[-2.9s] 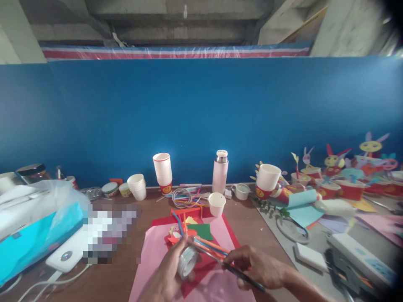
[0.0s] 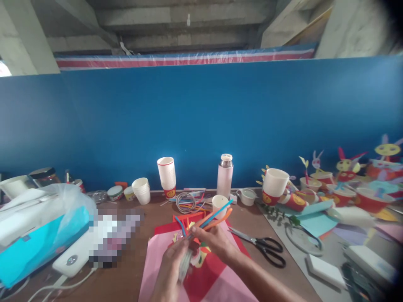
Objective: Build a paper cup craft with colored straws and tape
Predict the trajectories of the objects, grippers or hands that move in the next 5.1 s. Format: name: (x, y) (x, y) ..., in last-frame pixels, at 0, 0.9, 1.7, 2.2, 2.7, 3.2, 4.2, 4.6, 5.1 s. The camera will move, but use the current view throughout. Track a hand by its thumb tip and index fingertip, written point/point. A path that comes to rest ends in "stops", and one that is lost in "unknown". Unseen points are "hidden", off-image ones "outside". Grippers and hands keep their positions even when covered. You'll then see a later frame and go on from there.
roll of clear tape: (185, 266) (191, 267) (184, 256) (179, 258) (177, 265) (181, 267) (180, 258) stops
bundle of orange and blue straws: (212, 219) (207, 212) (214, 204) (203, 208) (191, 224) (192, 224) (193, 226) (196, 225) (198, 225)
left hand: (191, 237)/(196, 244) (197, 241)/(200, 251) (179, 234)/(192, 235) (181, 255)/(180, 226) (188, 260)/(175, 229) (191, 267)/(178, 233) (195, 257)/(178, 227) (192, 269)/(173, 226) (191, 273)/(173, 229)

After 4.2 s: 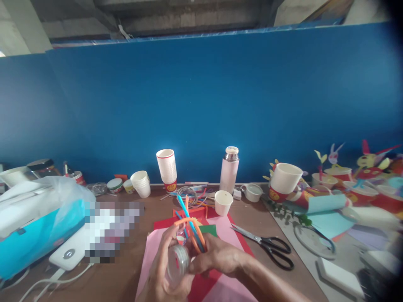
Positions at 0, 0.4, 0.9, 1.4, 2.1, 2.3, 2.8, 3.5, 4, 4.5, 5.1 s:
roll of clear tape: (178, 263) (176, 260) (177, 260) (175, 259) (178, 261) (179, 261) (179, 260) (180, 255) (183, 255) (184, 259) (178, 254)
bundle of orange and blue straws: (192, 226) (195, 225) (198, 225) (197, 225) (203, 227) (203, 227) (202, 228) (193, 228) (198, 231) (198, 224) (196, 232)
left hand: (194, 261)/(176, 227) (190, 276)/(171, 225) (188, 280)/(170, 229) (186, 277)/(166, 222) unknown
right hand: (192, 274)/(190, 266) (189, 270)/(187, 268) (189, 263)/(189, 261) (190, 267)/(185, 263) (191, 264)/(190, 260) (191, 260)/(192, 259) (190, 268)/(190, 263) (186, 269)/(189, 271) (186, 263)/(188, 266) (188, 237)/(189, 257) (193, 243)/(196, 252)

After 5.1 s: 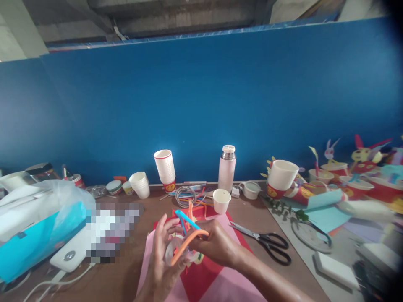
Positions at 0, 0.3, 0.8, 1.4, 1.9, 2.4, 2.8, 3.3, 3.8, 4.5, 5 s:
roll of clear tape: (176, 252) (179, 253) (181, 258) (181, 259) (180, 260) (181, 258) (182, 258) (182, 257) (178, 253) (182, 259) (188, 252)
bundle of orange and blue straws: (194, 230) (189, 237) (189, 228) (191, 227) (190, 228) (192, 224) (191, 222) (190, 225) (187, 237) (189, 222) (202, 209)
left hand: (185, 251)/(165, 217) (190, 256)/(171, 218) (191, 257)/(172, 217) (191, 255)/(177, 218) (192, 255)/(185, 225) (192, 253)/(178, 218) (193, 254)/(185, 223) (190, 254)/(182, 221) (190, 246)/(181, 219) (189, 256)/(181, 223) (193, 260)/(195, 239)
right hand: (191, 241)/(194, 250) (196, 246)/(196, 251) (194, 252)/(189, 248) (196, 247)/(190, 248) (194, 252)/(188, 252) (191, 251)/(188, 250) (194, 245)/(188, 248) (194, 247)/(187, 248) (192, 245)/(192, 251) (200, 239)/(197, 246) (202, 235)/(200, 241)

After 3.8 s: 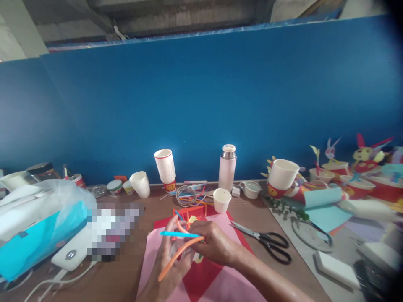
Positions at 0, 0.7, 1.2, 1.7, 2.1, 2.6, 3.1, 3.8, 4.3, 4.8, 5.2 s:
roll of clear tape: (178, 252) (182, 258) (188, 251) (183, 257) (181, 248) (165, 212) (166, 207) (163, 209) stops
bundle of orange and blue straws: (188, 237) (189, 222) (202, 209) (203, 206) (212, 192) (223, 191) (216, 199) (206, 203) (203, 204) (202, 204) (196, 207)
left hand: (190, 245)/(181, 218) (189, 255)/(182, 223) (193, 259)/(195, 238) (183, 265)/(196, 242) (179, 256)/(189, 234) (164, 214)/(165, 201) (169, 207)/(168, 195) (204, 231)/(200, 245) (203, 231)/(202, 244) (203, 230)/(204, 244) (196, 224)/(200, 237)
right hand: (193, 244)/(192, 250) (200, 238)/(197, 245) (202, 234)/(200, 240) (200, 231)/(198, 236) (206, 208)/(201, 212) (220, 193)/(212, 203) (212, 198)/(207, 211) (198, 218)/(203, 226) (197, 222)/(199, 230) (198, 217)/(199, 224) (208, 209)/(198, 204)

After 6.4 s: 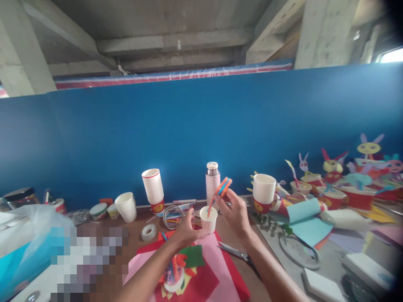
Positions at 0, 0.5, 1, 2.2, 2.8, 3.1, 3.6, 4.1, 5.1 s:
bundle of orange and blue straws: (220, 190) (215, 196) (208, 202) (183, 232) (176, 240) (177, 239) (181, 234) (180, 237) (165, 257)
small white paper cup: (208, 220) (207, 222) (190, 263) (173, 291) (169, 290) (167, 290) (175, 292) (179, 295) outside
left hand: (207, 232)/(194, 209) (211, 223)/(206, 211) (197, 270)/(194, 244) outside/(181, 258) (184, 297)/(177, 260) (183, 295)/(178, 259) outside/(182, 265) outside/(184, 267) (180, 275)/(178, 264)
right hand: (218, 196)/(217, 199) (210, 201)/(211, 205) (201, 209)/(199, 209) (178, 242)/(180, 245) (175, 252)/(173, 251) (173, 253)/(173, 253) (176, 243)/(175, 246) (177, 247)/(175, 251) (165, 275)/(171, 278)

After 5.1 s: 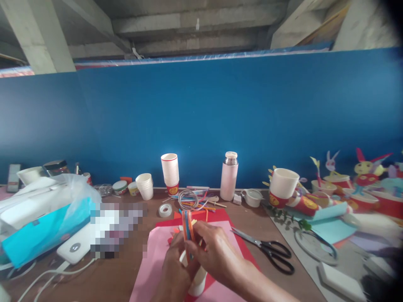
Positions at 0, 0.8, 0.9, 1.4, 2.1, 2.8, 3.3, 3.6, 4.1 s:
bundle of orange and blue straws: (188, 230) (172, 233) (171, 234) (168, 240) (168, 240) (174, 243) (175, 246) (180, 247) (181, 243)
small white paper cup: (197, 279) (196, 272) (195, 272) (192, 272) (194, 256) stops
left hand: (203, 247)/(198, 238) (192, 243)/(190, 245) (190, 245)/(188, 248) (185, 249)/(186, 256) (184, 245)/(185, 247) (187, 244)/(189, 251) (189, 245)/(190, 250) (190, 246)/(190, 251) (192, 246)/(191, 252)
right hand: (190, 245)/(195, 247) (207, 280)/(196, 248) (205, 278)/(198, 252) (210, 294)/(186, 239) (207, 267)/(195, 242) (206, 270)/(195, 244) stops

